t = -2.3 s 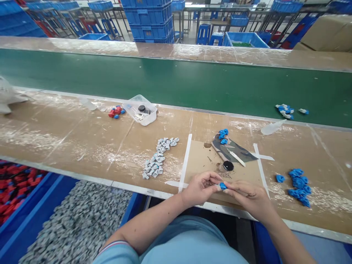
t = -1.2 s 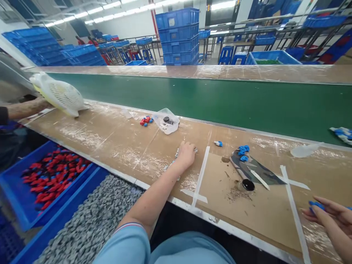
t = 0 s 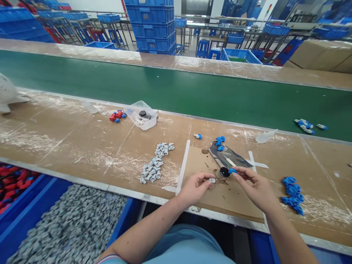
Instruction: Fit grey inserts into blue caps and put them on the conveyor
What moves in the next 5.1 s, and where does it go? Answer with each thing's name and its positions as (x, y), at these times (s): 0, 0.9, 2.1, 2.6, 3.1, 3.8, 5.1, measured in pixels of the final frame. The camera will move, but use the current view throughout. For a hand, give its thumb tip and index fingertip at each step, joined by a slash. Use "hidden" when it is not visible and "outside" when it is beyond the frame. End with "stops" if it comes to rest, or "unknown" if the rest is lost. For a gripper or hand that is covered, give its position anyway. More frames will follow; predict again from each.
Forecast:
blue cap: (233, 171) (218, 184) (202, 159) (194, 137) stops
grey insert: (212, 180) (213, 183) (197, 160) (190, 139) stops
pile of blue caps: (293, 195) (293, 195) (293, 195) (272, 188) (270, 194) (270, 190) (270, 190)
blue cap: hidden hidden hidden hidden (261, 176) (241, 176) (223, 183)
grey insert: hidden hidden hidden hidden (158, 149) (189, 157) (214, 184)
left hand: (216, 182)/(215, 178) (217, 188)/(216, 181) (198, 162)/(196, 155) (190, 139)/(191, 135) (162, 149)/(162, 143) (187, 160)/(191, 157) (216, 187)/(215, 180)
right hand: (234, 174)/(231, 170) (223, 187)/(217, 182) (306, 187)/(308, 178) (271, 181)/(262, 171) (256, 175)/(257, 174) (242, 181)/(237, 171) (227, 186)/(222, 180)

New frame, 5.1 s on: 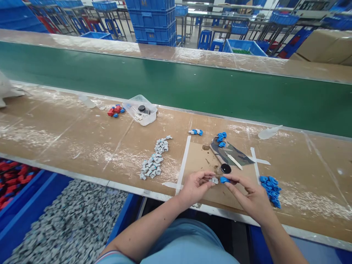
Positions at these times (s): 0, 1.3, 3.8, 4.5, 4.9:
blue cap: (224, 180) (220, 190) (199, 142) stops
grey insert: (215, 180) (215, 191) (196, 141) stops
blue cap: hidden hidden (264, 193) (233, 170) (232, 170)
left hand: (217, 184)/(216, 177) (221, 197)/(221, 183) (169, 136)/(174, 138) (212, 179)/(209, 175) (213, 180)/(212, 173)
right hand: (228, 183)/(224, 177) (223, 191)/(215, 193) (269, 195)/(268, 187) (236, 173)/(233, 168) (236, 173)/(232, 168)

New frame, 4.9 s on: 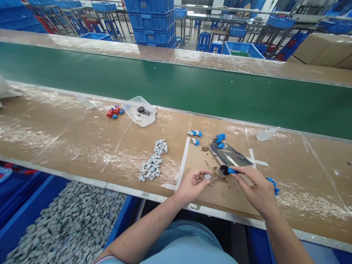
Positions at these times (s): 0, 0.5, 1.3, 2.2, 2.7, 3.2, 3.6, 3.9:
blue cap: (231, 171) (231, 176) (215, 188) (203, 163) (199, 140) stops
grey insert: (207, 177) (212, 180) (211, 189) (199, 165) (195, 140) stops
blue cap: hidden hidden hidden (265, 195) (262, 191) (260, 188) (243, 181) (243, 182)
grey insert: hidden hidden hidden hidden hidden hidden (184, 155) (208, 180)
left hand: (212, 182)/(211, 174) (213, 184)/(214, 179) (217, 194)/(216, 181) (200, 166)/(201, 160) (175, 145)/(178, 139) (160, 140)/(165, 140) (184, 153)/(182, 151) (209, 179)/(208, 175)
right hand: (234, 174)/(230, 169) (234, 179)/(231, 173) (219, 191)/(215, 187) (268, 197)/(265, 192) unknown

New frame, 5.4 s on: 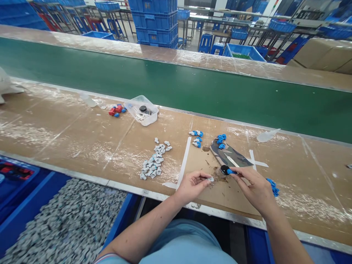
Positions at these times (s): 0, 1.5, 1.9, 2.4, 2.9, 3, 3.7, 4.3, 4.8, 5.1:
blue cap: (230, 172) (214, 185) (209, 165) (199, 148) stops
grey insert: (211, 179) (209, 185) (205, 167) (196, 145) stops
blue cap: hidden hidden hidden (265, 190) (265, 186) (261, 185) (240, 177) (230, 171) (231, 177) (215, 182)
left hand: (215, 183)/(211, 179) (215, 189)/(213, 180) (208, 168)/(206, 162) (184, 154)/(188, 147) (168, 150)/(172, 151) (169, 149)/(174, 149) (214, 182)/(211, 176) (213, 182)/(213, 178) (214, 184)/(213, 179) (213, 186)/(212, 176)
right hand: (233, 175)/(229, 170) (216, 189)/(212, 186) (253, 190)/(248, 186) (262, 192)/(258, 185) (260, 190)/(259, 180) (259, 190)/(256, 181) (239, 179)/(236, 173) (234, 175)/(228, 169) (232, 181)/(229, 174) (219, 185)/(215, 180)

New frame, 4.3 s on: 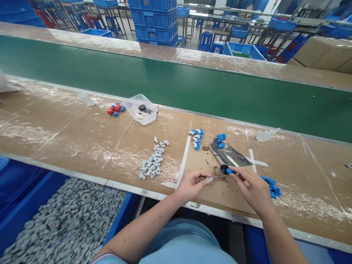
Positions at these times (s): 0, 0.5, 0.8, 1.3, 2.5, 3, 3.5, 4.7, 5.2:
blue cap: (229, 171) (230, 177) (215, 181) (212, 184) hidden hidden hidden hidden hidden
bunch of blue caps with grey inserts: hidden hidden hidden hidden (202, 129) (206, 102) (228, 105) stops
blue cap: hidden hidden hidden hidden (267, 178) (259, 178) (252, 179) (243, 183) (239, 175)
grey insert: hidden hidden hidden hidden hidden hidden (168, 143) (212, 185) (209, 181)
left hand: (213, 182)/(212, 178) (213, 184)/(212, 178) (213, 186)/(211, 175) (214, 188)/(212, 178) (208, 145)/(208, 133) (210, 108)/(209, 103) (165, 141)/(170, 138) (214, 186)/(209, 182) (214, 184)/(210, 179)
right hand: (233, 174)/(228, 168) (232, 180)/(228, 174) (218, 185)/(215, 180) (216, 187)/(212, 186) (268, 179)/(262, 175) unknown

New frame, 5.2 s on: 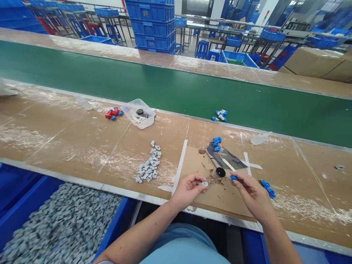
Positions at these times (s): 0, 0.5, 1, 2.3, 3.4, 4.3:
blue cap: (234, 177) (227, 174) (226, 174) (210, 190) (214, 195) (213, 194)
grey insert: (205, 184) (206, 184) (207, 184) (206, 192) (210, 196) (208, 194)
left hand: (210, 187)/(206, 182) (209, 187)/(207, 182) (211, 189)/(207, 183) (212, 194)/(209, 186) (213, 199)/(213, 196) (211, 196)/(213, 198)
right hand: (235, 182)/(229, 173) (229, 177)/(224, 171) (230, 176)/(224, 171) (213, 195)/(209, 192) (219, 196)/(211, 194) (216, 199)/(212, 194)

